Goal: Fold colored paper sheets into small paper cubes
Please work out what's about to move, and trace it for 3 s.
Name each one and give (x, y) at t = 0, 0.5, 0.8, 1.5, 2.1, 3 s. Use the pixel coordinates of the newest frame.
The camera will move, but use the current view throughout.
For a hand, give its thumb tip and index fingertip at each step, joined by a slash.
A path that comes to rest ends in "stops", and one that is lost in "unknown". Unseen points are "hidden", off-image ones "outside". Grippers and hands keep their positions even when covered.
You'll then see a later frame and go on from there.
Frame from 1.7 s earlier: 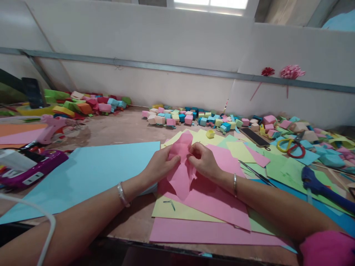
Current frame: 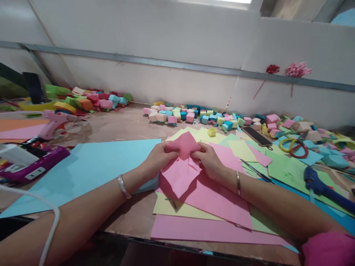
left hand: (181, 156)/(184, 154) (183, 157)/(185, 153) (181, 152)/(179, 156) (182, 151)/(179, 152) (182, 151)/(175, 150) (184, 157)/(185, 152)

